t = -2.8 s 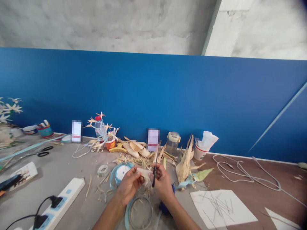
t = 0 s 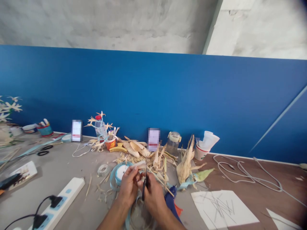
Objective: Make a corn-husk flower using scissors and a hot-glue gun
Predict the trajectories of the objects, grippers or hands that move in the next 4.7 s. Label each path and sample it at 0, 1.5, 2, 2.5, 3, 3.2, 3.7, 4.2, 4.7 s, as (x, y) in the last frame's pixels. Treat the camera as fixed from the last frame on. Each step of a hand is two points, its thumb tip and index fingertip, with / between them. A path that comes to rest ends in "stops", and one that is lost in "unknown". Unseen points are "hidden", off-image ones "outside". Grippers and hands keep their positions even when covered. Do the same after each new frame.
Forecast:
black-handled scissors: (146, 179) (140, 190) (140, 189) (141, 189) (141, 188) (141, 188) (148, 180) (158, 171) (157, 171)
small corn-husk piece: (140, 165) (133, 166) (134, 167) (137, 169) (136, 172) (136, 172) (137, 170) (148, 172) (147, 174)
left hand: (139, 167)/(136, 170) (129, 162)/(130, 155) (129, 162)/(131, 155) (134, 165)/(136, 157) (134, 165)/(134, 155) (135, 166)/(134, 155) (135, 166)/(134, 164) (144, 172)/(141, 173) (147, 174)/(146, 177)
right hand: (143, 182)/(141, 176) (138, 195)/(137, 192) (138, 195)/(137, 193) (139, 193)/(138, 192) (139, 193)/(138, 192) (138, 193)/(138, 193) (143, 179)/(143, 177) (152, 171)/(156, 165) (150, 173)/(153, 166)

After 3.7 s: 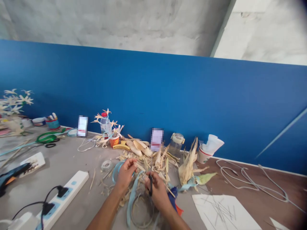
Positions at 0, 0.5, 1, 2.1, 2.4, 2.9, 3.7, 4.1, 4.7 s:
black-handled scissors: (151, 178) (160, 170) (160, 170) (147, 178) (146, 178) (146, 178) (147, 178) (145, 179) (144, 180)
small corn-husk piece: (140, 167) (150, 170) (150, 172) (145, 165) (146, 165) (145, 165) (144, 162) stops
left hand: (138, 163)/(138, 161) (147, 170)/(144, 170) (150, 172)/(148, 175) (147, 169)/(143, 172) (148, 170)/(143, 173) (148, 170)/(143, 172) (147, 169)/(143, 171) stops
right hand: (146, 177)/(146, 175) (155, 170)/(158, 164) (153, 171)/(156, 164) (145, 183)/(143, 177) (146, 183)/(143, 177) (146, 184)/(143, 178) (145, 183)/(142, 177) (143, 185)/(141, 180) (143, 186)/(140, 179)

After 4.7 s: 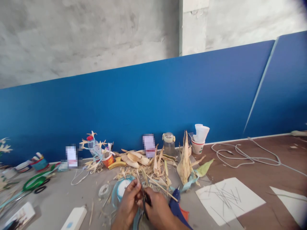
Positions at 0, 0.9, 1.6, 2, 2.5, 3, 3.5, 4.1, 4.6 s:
black-handled scissors: (144, 195) (145, 195) (144, 199) (146, 200) (145, 202) stops
small corn-husk piece: (139, 178) (138, 177) (126, 179) (123, 177) (127, 178) (131, 179) (133, 180) stops
left hand: (141, 183)/(139, 186) (140, 182)/(139, 182) (129, 177)/(127, 182) (126, 177)/(124, 182) (130, 176)/(132, 182) (131, 177)/(133, 182) (133, 177)/(135, 183) (132, 176)/(135, 185) (132, 177)/(134, 187)
right hand: (144, 203)/(141, 196) (144, 202)/(142, 197) (143, 205)/(142, 203) (143, 205)/(143, 203) (141, 208)/(142, 207) (141, 209)/(143, 209) (141, 208)/(143, 210) stops

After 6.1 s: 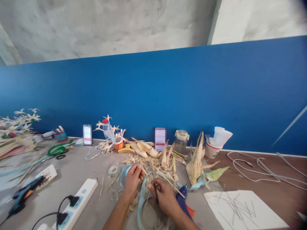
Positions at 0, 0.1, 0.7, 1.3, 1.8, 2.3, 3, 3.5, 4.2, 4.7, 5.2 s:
black-handled scissors: (155, 185) (156, 182) (161, 173) (159, 175) (159, 177) (156, 180) stops
small corn-husk piece: (143, 169) (144, 169) (151, 168) (156, 175) (156, 175) (152, 169) (157, 169) stops
left hand: (142, 165)/(142, 172) (143, 166)/(142, 171) (145, 167)/(142, 168) (153, 173)/(151, 176) (154, 173)/(152, 176) (148, 169)/(147, 172) (131, 166)/(132, 165) (132, 167)/(134, 168) (150, 172)/(152, 175) (152, 173)/(154, 175) (155, 176)/(157, 178)
right hand: (149, 185)/(150, 190) (149, 182)/(151, 186) (162, 181)/(161, 165) (164, 177)/(161, 164) (162, 180)/(162, 162) (151, 174)/(150, 170) (158, 169)/(157, 173) (157, 170)/(157, 174) (158, 168)/(158, 172) (159, 169)/(158, 172) (158, 171)/(157, 174)

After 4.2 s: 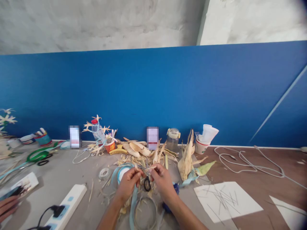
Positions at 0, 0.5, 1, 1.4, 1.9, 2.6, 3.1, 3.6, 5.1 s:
small corn-husk piece: (148, 169) (149, 170) (149, 169) (150, 169) (150, 170) (149, 169) (149, 170) (148, 169) (138, 169)
blue hot-glue gun: (175, 191) (175, 191) (175, 191) (175, 191) (175, 191) (175, 191) (175, 191) (175, 191) (173, 205)
left hand: (142, 173)/(144, 175) (145, 174)/(146, 175) (147, 176)/(149, 178) (147, 176)/(149, 177) (147, 177)/(150, 180) (147, 176)/(149, 180) (148, 175)/(148, 178) (147, 174)/(147, 178) (138, 169)/(138, 171)
right hand: (150, 168)/(150, 172) (151, 169)/(150, 172) (150, 171)/(150, 174) (151, 171)/(151, 176) (152, 172)/(150, 176) (149, 173)/(149, 177) (150, 174)/(150, 178) (149, 174)/(149, 177) (176, 207)/(177, 200)

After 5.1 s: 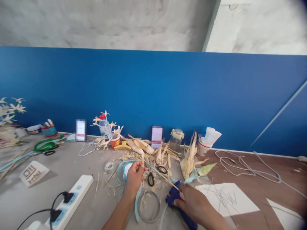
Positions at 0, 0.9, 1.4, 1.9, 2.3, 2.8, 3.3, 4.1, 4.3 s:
blue hot-glue gun: (176, 199) (175, 190) (166, 165) (161, 169) (157, 171) stops
right hand: (179, 202)/(180, 196) (179, 201)/(178, 176) (162, 168)/(160, 167) unknown

